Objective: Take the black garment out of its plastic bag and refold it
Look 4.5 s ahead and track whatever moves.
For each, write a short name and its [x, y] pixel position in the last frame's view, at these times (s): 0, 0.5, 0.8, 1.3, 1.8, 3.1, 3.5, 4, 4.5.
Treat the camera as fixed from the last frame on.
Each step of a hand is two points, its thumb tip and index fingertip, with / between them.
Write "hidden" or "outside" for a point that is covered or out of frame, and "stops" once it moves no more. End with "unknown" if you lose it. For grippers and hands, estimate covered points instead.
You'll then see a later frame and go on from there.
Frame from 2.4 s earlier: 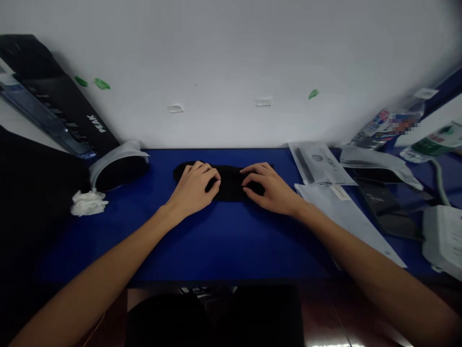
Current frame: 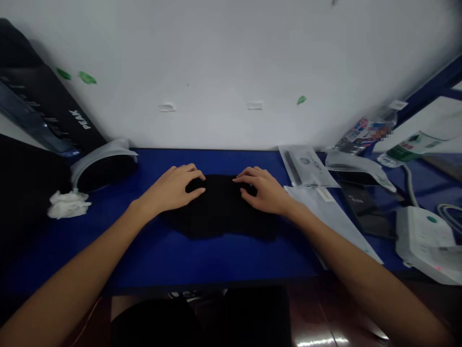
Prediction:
left hand: [204, 188]/[206, 181] [199, 176]/[197, 172] [202, 174]/[201, 171] [211, 192]/[212, 173] [214, 191]/[216, 171] [212, 187]/[212, 170] [211, 187]/[212, 170] [209, 181]/[213, 170] [200, 179]/[204, 153]
right hand: [242, 189]/[232, 184] [250, 180]/[244, 174] [250, 176]/[250, 175] [241, 181]/[237, 168] [237, 184]/[232, 166] [237, 177]/[229, 168] [249, 169]/[238, 163] [248, 169]/[243, 155] [249, 169]/[243, 155]

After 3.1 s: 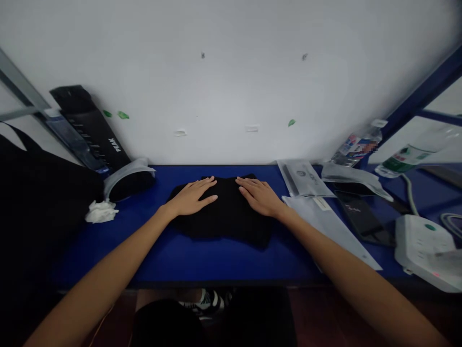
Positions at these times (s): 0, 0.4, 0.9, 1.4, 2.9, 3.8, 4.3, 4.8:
black garment: [224, 209] [226, 207] [227, 209] [227, 209] [223, 213] [223, 205] [222, 202] [220, 193]
left hand: [218, 197]/[218, 182] [217, 197]/[218, 183] [215, 191]/[219, 182] [207, 190]/[211, 168] [194, 188]/[208, 190] [205, 186]/[206, 186] [219, 231]/[215, 216] [206, 216]/[217, 203]
right hand: [240, 188]/[233, 180] [250, 181]/[241, 176] [250, 181]/[246, 169] [251, 181]/[245, 169] [256, 184]/[249, 186] [247, 182]/[246, 181] [239, 209]/[246, 212] [240, 214]/[239, 204]

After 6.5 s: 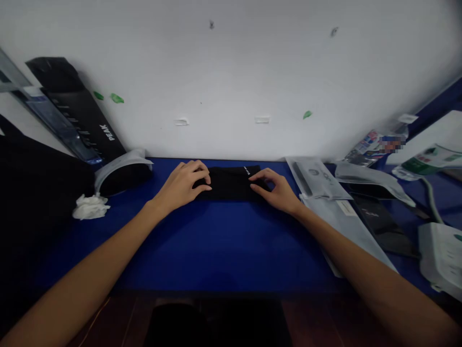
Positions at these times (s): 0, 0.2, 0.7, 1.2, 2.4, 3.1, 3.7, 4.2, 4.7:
black garment: [224, 184] [224, 184] [223, 184] [223, 184] [221, 183] [229, 181] [229, 183] [230, 189] [231, 190]
left hand: [211, 186]/[210, 183] [209, 186]/[210, 185] [208, 184]/[211, 187] [225, 198]/[229, 180] [183, 168]/[178, 178] [212, 172]/[203, 159] [217, 179]/[222, 157] [227, 197]/[236, 177] [227, 193]/[233, 185]
right hand: [251, 184]/[251, 181] [252, 185]/[251, 181] [254, 187]/[250, 182] [247, 190]/[237, 175] [254, 189]/[246, 178] [254, 190]/[245, 180] [251, 194]/[238, 184] [244, 200]/[232, 189] [243, 200]/[234, 191]

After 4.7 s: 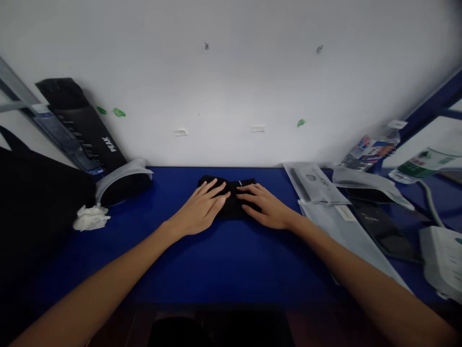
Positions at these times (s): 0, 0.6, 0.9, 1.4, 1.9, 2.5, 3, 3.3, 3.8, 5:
left hand: [226, 201]/[232, 193] [225, 210]/[229, 198] [223, 212]/[222, 181] [223, 214]/[223, 184] [212, 187]/[205, 177] [215, 183]/[205, 195] [229, 203]/[210, 190] [230, 210]/[212, 184] [223, 205]/[210, 178] [225, 211]/[226, 180]
right hand: [242, 207]/[233, 198] [237, 208]/[223, 196] [234, 208]/[226, 202] [235, 210]/[226, 203] [237, 210]/[226, 202] [238, 210]/[227, 201] [237, 210]/[226, 201] [238, 209]/[227, 198] [236, 216]/[225, 202] [241, 195]/[234, 194]

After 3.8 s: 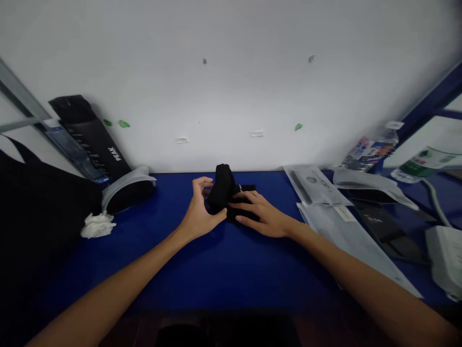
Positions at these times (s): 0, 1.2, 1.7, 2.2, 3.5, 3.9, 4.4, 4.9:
black garment: [230, 194] [235, 197] [241, 198] [242, 200] stops
left hand: [225, 210]/[212, 183] [228, 216]/[227, 185] [228, 217]/[237, 194] [229, 218]/[241, 201] [236, 227]/[252, 210] [237, 228]/[252, 213] [237, 229]/[252, 214] [240, 234]/[255, 215]
right hand: [238, 220]/[227, 207] [243, 199]/[235, 199] [252, 189]/[251, 174] unknown

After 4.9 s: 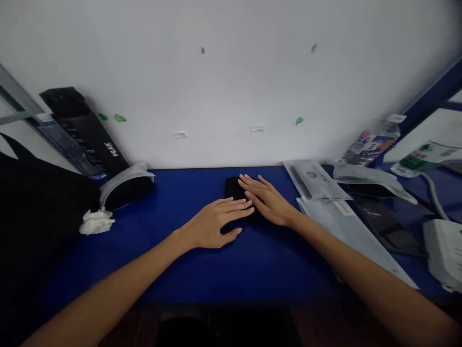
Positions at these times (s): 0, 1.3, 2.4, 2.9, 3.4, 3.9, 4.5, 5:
black garment: [240, 198] [241, 198] [243, 199] [237, 201] [237, 203] [236, 205] [237, 212] [239, 222]
left hand: [240, 229]/[255, 211] [241, 232]/[261, 214] [234, 212]/[242, 196] [214, 204]/[229, 188] [215, 192]/[218, 187] [221, 194]/[223, 190] [223, 197]/[226, 197] [227, 207]/[230, 206]
right hand: [247, 194]/[235, 181] [247, 196]/[235, 182] [251, 187]/[242, 175] [255, 183]/[246, 178] [260, 177]/[251, 183] [250, 188]/[246, 186] [248, 192]/[244, 194] [248, 198]/[245, 202]

